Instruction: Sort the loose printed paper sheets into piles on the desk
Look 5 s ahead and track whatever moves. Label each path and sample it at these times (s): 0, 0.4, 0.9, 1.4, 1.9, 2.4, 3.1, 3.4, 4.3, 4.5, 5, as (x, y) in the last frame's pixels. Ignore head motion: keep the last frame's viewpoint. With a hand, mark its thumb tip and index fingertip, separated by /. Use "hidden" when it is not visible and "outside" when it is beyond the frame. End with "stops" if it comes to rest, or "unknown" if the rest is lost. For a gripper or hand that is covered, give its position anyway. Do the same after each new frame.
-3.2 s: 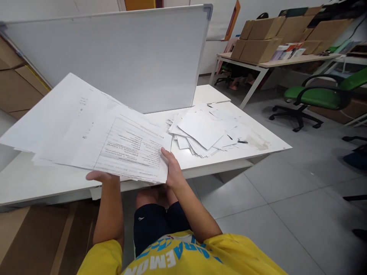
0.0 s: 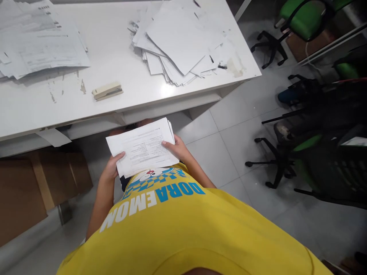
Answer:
sheaf of printed text sheets: (143, 147) (146, 146) (151, 111) (148, 92) (146, 95) (141, 94) (150, 75) (173, 34) (177, 41) stops
sheaf of sheets with a printed table: (49, 44) (49, 44) (49, 44) (49, 44) (49, 44) (49, 44) (49, 44) (49, 44) (0, 36) outside outside
cream stapler: (107, 91) (107, 91) (107, 91) (108, 90) (108, 91) (107, 91) (108, 92) (107, 96) (100, 95) stops
left hand: (125, 153)/(128, 146) (131, 151)/(131, 146) (127, 118)/(115, 105) (111, 93)/(112, 83) (112, 96)/(115, 86) (109, 97)/(117, 90) (108, 95)/(113, 90) (107, 96)/(112, 91) (24, 79)/(23, 66) outside outside
right hand: (162, 142)/(161, 138) (162, 144)/(159, 141) (171, 109)/(170, 105) (166, 93)/(165, 88) (164, 93)/(163, 90) (158, 91)/(157, 87) (170, 73)/(170, 71) (185, 49)/(191, 39) (185, 100)/(188, 93) (183, 98)/(184, 92) (157, 97)/(153, 92)

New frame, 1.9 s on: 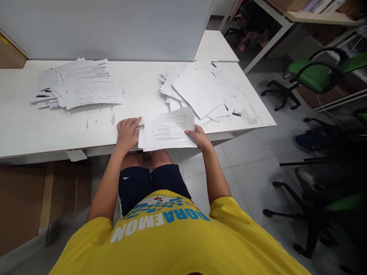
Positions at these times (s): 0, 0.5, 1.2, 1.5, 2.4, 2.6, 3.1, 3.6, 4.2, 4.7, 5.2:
sheaf of printed text sheets: (167, 130) (164, 129) (175, 117) (199, 87) (202, 92) stops
sheaf of sheets with a printed table: (93, 84) (93, 84) (93, 84) (93, 84) (75, 81) (64, 65) (5, 85) (32, 96) (69, 105) (65, 101) (90, 123)
left hand: (139, 128)/(142, 119) (136, 128)/(144, 122) (135, 127)/(140, 123) (135, 127)/(139, 123) (77, 108)/(80, 98) (54, 103)/(53, 98) (37, 120)/(29, 117) (56, 122)/(46, 117) (70, 118)/(54, 111) (70, 116)/(56, 109) (90, 145)/(83, 137)
right hand: (185, 131)/(184, 126) (179, 129)/(178, 124) (193, 117)/(193, 114) (207, 98)/(213, 90) (204, 139)/(207, 133) (201, 136)/(203, 131) (177, 133)/(174, 128) (154, 123)/(150, 119) (105, 106)/(105, 104) (110, 90)/(107, 86) (129, 99)/(124, 98)

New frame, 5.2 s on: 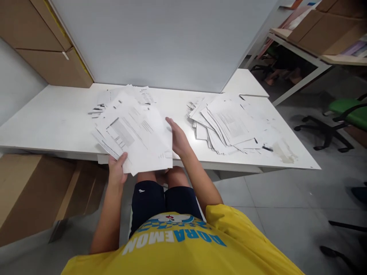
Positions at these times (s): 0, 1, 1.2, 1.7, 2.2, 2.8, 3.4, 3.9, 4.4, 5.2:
sheaf of sheets with a printed table: (135, 134) (169, 188) (167, 187) (170, 188) (179, 181) (182, 183) (185, 174) (193, 174) (196, 174) (210, 154)
left hand: (128, 151)/(122, 143) (155, 196)/(148, 175) (155, 197)/(145, 174) (145, 161)/(152, 146) (159, 170)/(165, 163) (168, 179)/(167, 173) (172, 175)/(170, 168) (182, 176)/(177, 168) (186, 177)/(181, 168) (167, 127)/(163, 118)
right hand: (168, 119)/(162, 116) (195, 167)/(183, 154) (188, 179)/(182, 159) (187, 185)/(181, 171) (196, 168)/(191, 159) (199, 163)/(192, 155) (204, 164)/(197, 154) (213, 165)/(204, 154) (215, 165)/(207, 152) (211, 159)/(209, 151)

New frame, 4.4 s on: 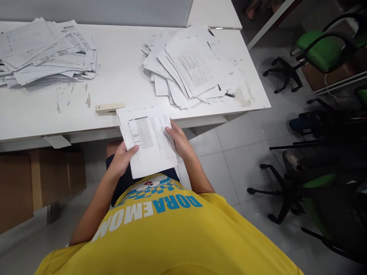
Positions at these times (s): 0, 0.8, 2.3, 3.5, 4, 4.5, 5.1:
sheaf of sheets with a printed table: (148, 141) (162, 117) (150, 120) (150, 118) (178, 54) stops
cream stapler: (110, 108) (110, 108) (117, 111) (115, 108) (103, 111) stops
left hand: (140, 146)/(138, 138) (103, 90)/(96, 77) (113, 99)/(116, 85) (117, 104)/(126, 94) (58, 67)/(50, 50) (25, 56)/outside (35, 60)/(26, 45)
right hand: (166, 126)/(161, 115) (163, 121)/(164, 113) (139, 128)/(140, 127) (138, 126)/(137, 131) (175, 71)/(186, 58) (152, 89)/(154, 85) (162, 114)/(165, 108)

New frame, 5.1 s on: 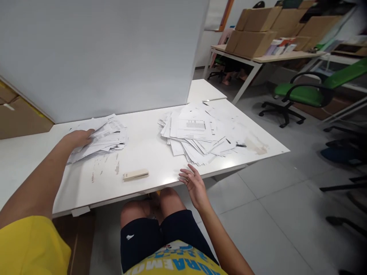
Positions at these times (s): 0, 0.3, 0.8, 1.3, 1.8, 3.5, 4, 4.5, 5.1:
sheaf of faintly printed sheets: (92, 131) (96, 124) (198, 159) (195, 149) (188, 187) (192, 240) (187, 234) (174, 242) (179, 229)
left hand: (92, 141)/(89, 132) (86, 129)/(83, 119) (202, 182)/(202, 168) (154, 180)/(154, 161) (147, 192)/(146, 177) (164, 249)/(164, 225) (158, 230)/(154, 211) (147, 231)/(154, 214) (158, 218)/(157, 206)
right hand: (188, 174)/(188, 166) (195, 190)/(192, 183) (203, 178)/(189, 163) (217, 168)/(211, 151) (250, 170)/(213, 162) unknown

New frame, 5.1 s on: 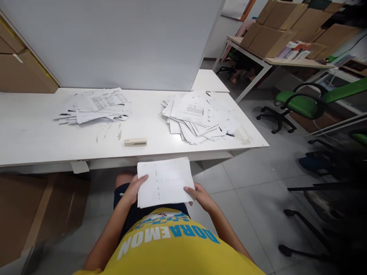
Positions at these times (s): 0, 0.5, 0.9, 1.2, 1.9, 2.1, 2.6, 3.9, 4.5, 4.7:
sheaf of faintly printed sheets: (165, 182) (168, 151) (169, 152) (170, 151) (169, 149) (169, 149) (167, 149) (206, 122) (194, 118) (193, 119)
cream stapler: (135, 142) (135, 142) (143, 140) (143, 141) (143, 139) (143, 139) (143, 141) (143, 150) hidden hidden
left hand: (149, 175)/(149, 169) (138, 137)/(138, 130) (147, 131)/(146, 126) (147, 132)/(147, 127) (148, 130)/(147, 127) (147, 127)/(147, 127) (148, 131)/(148, 126) (147, 137)/(147, 133) stops
right hand: (183, 186)/(182, 190) (183, 160)/(184, 164) (185, 159)/(185, 164) (185, 158)/(186, 164) (183, 156)/(184, 161) (183, 157)/(184, 162) (181, 155)/(181, 160) (206, 138)/(209, 138) (197, 127)/(198, 129) (199, 129)/(211, 127)

